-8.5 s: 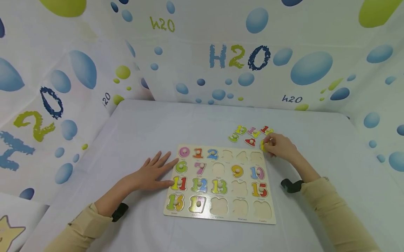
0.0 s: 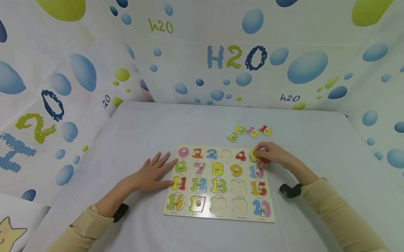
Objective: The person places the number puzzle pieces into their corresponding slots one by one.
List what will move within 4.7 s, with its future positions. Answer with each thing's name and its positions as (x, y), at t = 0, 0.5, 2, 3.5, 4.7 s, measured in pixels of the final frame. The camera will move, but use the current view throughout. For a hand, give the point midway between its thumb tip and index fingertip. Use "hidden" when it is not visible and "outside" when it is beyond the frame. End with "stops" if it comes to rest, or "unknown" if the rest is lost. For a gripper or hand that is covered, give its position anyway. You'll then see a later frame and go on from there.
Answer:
red and yellow number 18 puzzle piece: (266, 130) (266, 130) (241, 159) (218, 205) (218, 205)
green number 3 puzzle piece: (232, 137) (232, 137) (232, 137) (232, 137) (227, 154)
right hand: (250, 154) (250, 152) (234, 157) (232, 137) (222, 152)

